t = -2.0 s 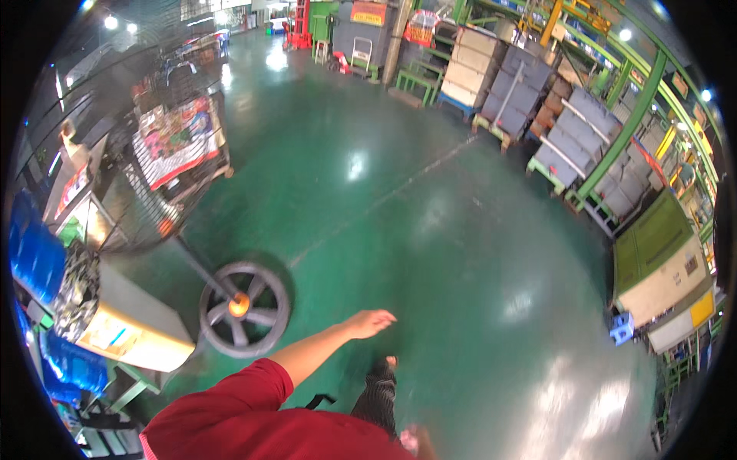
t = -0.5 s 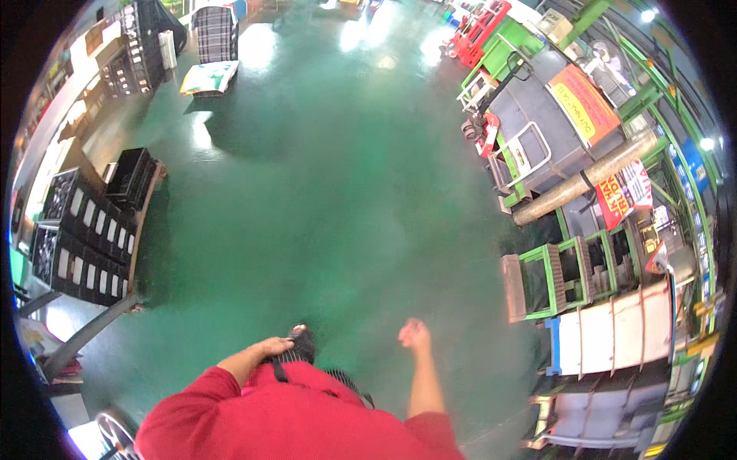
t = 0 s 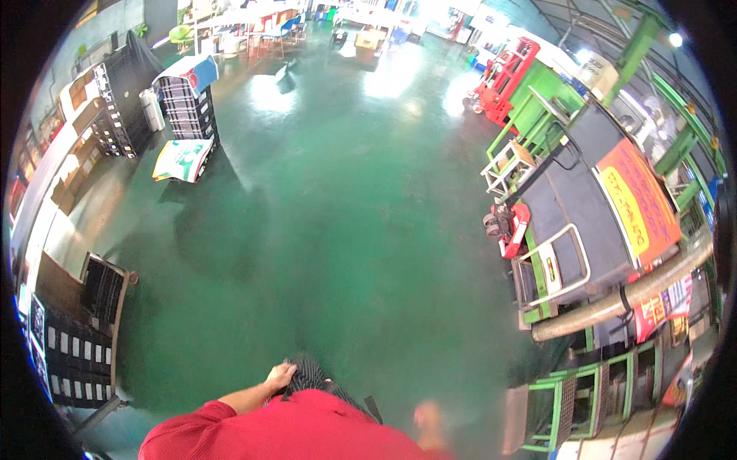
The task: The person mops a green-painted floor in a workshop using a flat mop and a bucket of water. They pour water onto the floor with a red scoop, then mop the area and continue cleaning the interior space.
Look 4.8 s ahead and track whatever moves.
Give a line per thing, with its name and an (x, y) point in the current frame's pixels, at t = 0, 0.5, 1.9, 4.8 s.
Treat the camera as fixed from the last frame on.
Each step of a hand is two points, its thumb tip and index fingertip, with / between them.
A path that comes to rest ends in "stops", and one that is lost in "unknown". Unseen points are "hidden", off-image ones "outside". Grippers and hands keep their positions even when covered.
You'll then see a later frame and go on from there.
left hand: (294, 373)/(292, 376) (356, 213)/(349, 221) (402, 84)/(401, 85) (455, 60)/(455, 60)
right hand: (413, 396)/(417, 398) (425, 244)/(425, 246) (442, 83)/(441, 84) (468, 65)/(468, 65)

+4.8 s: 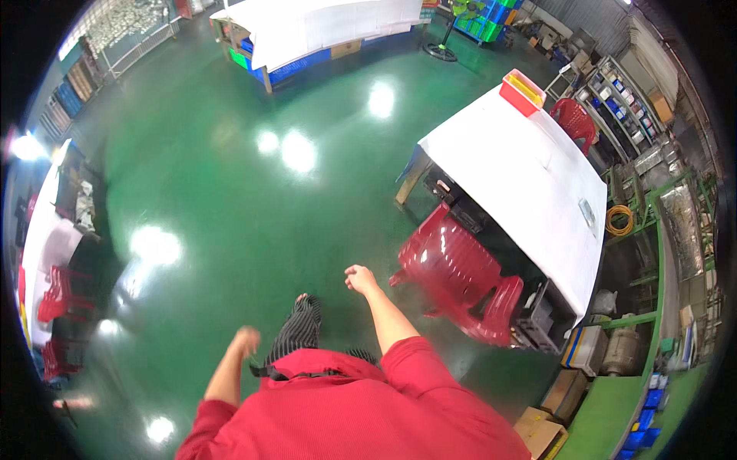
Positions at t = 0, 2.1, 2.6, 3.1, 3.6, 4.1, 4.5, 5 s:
left hand: (259, 341)/(258, 345) (497, 34)/(496, 36) (479, 40)/(477, 41) (528, 38)/(527, 39) (511, 41)/(510, 42) (521, 35)/(520, 35) (516, 36)/(515, 37) (508, 14)/(508, 14)
right hand: (348, 280)/(345, 277) (513, 69)/(511, 69) (530, 48)/(530, 48) (540, 65)/(540, 65) (542, 53)/(542, 54) (545, 47)/(545, 48) (533, 32)/(532, 33) (522, 26)/(522, 27)

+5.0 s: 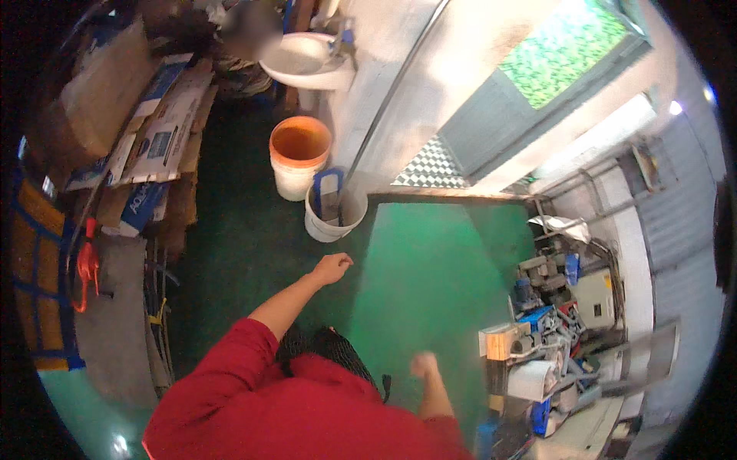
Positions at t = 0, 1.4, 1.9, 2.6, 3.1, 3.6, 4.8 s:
blue flat mop with metal handle: (374, 122) (364, 183) (392, 162) outside hidden hidden hidden
left hand: (337, 264)/(338, 263) (321, 198)/(316, 191) (334, 185)/(326, 174) outside outside unknown
right hand: (403, 362)/(407, 361) (377, 157)/(378, 166) (447, 110)/(434, 127) unknown

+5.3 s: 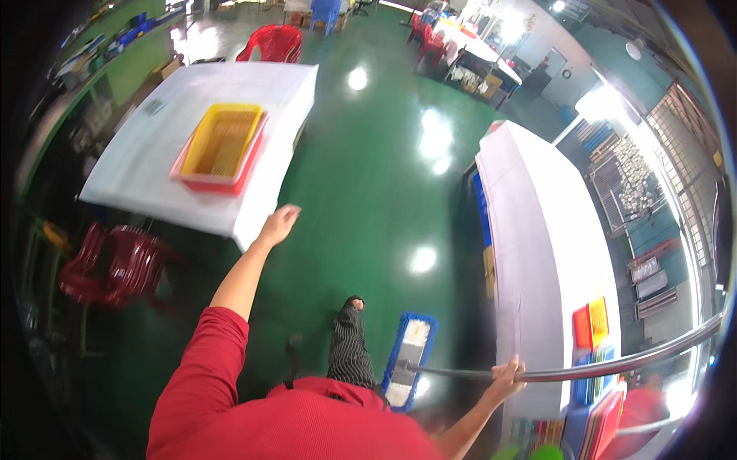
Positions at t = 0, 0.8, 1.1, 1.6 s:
blue flat mop with metal handle: (486, 375) (447, 90) (419, 57) (375, 18)
left hand: (294, 213)/(296, 212) (322, 108)/(321, 110) (360, 41)/(361, 41) (317, 31)/(316, 33)
right hand: (516, 356)/(505, 373) (453, 81)/(453, 85) (422, 51)/(424, 52) (377, 14)/(378, 15)

